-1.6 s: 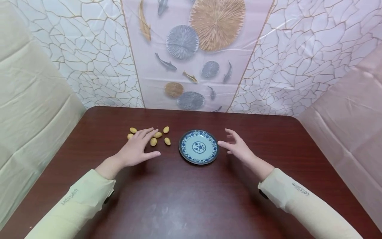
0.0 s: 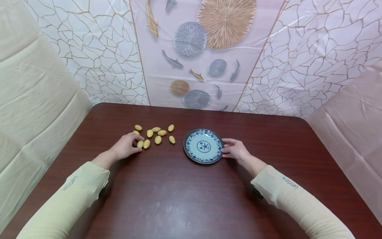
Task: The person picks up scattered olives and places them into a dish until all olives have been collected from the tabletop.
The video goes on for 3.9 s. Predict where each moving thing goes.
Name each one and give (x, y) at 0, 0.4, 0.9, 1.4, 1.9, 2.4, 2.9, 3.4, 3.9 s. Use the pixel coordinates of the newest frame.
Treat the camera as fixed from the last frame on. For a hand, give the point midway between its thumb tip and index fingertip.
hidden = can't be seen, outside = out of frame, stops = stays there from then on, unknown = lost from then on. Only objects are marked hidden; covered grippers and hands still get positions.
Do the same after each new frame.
yellow olive: (140, 144) (140, 144) (146, 138) (158, 132) (180, 133) (201, 139) (210, 148) (212, 153) (212, 153)
left hand: (147, 144) (147, 144) (152, 138) (165, 133) (186, 133) (207, 140) (216, 149) (218, 155) (216, 151)

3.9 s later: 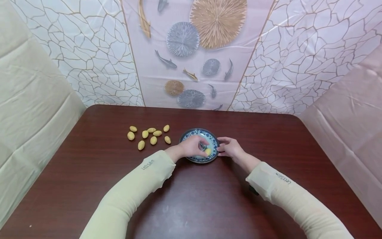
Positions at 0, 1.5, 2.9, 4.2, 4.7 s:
yellow olive: (141, 145) (141, 143) (152, 138) (197, 146) (202, 150)
left hand: (212, 150) (148, 143) (158, 138) (203, 146) (208, 152)

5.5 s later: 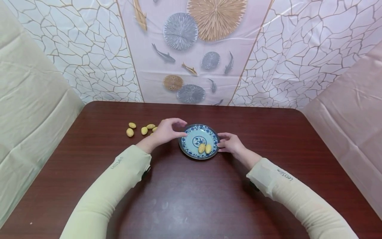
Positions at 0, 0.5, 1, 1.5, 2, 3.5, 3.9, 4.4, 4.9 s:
yellow olive: (153, 137) (153, 137) (153, 137) (153, 138) (153, 138) (178, 138) (189, 141) (197, 145) (198, 147)
left hand: (191, 130) (168, 130) (160, 134) (159, 137) (159, 138) (184, 139) (194, 142) (203, 145) (203, 147)

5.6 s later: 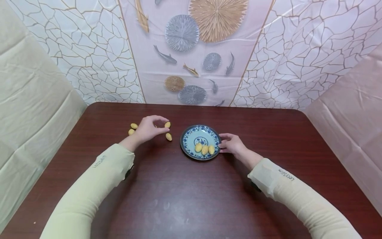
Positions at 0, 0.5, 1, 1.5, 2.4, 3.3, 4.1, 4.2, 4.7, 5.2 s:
yellow olive: (131, 132) (131, 132) (131, 131) (132, 132) (153, 128) (179, 134) (194, 142) stops
left hand: (173, 126) (146, 122) (139, 131) (140, 132) (160, 128) (187, 134) (201, 142) (201, 142) (192, 131) (175, 131)

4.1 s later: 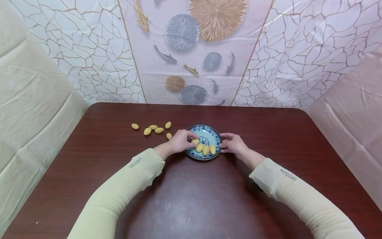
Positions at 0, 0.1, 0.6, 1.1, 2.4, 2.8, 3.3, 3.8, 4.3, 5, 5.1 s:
yellow olive: (169, 136) (169, 136) (169, 136) (169, 136) (173, 136) (178, 133) (189, 130) (200, 134) (204, 140) stops
left hand: (202, 142) (202, 142) (192, 131) (176, 131) (178, 136) (183, 133) (193, 131) (205, 135) (209, 141) (207, 136) (205, 134)

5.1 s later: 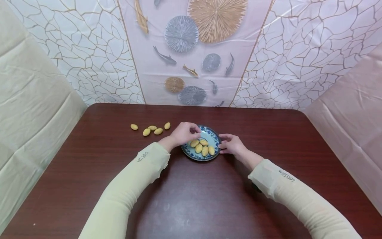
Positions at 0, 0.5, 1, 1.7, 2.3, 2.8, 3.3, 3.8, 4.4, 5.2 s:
yellow olive: (146, 132) (146, 132) (146, 132) (146, 131) (148, 129) (156, 125) (165, 124) (178, 125) (191, 128) (199, 136)
left hand: (204, 134) (182, 120) (159, 122) (152, 130) (155, 129) (161, 125) (170, 124) (184, 125) (196, 128) (204, 136)

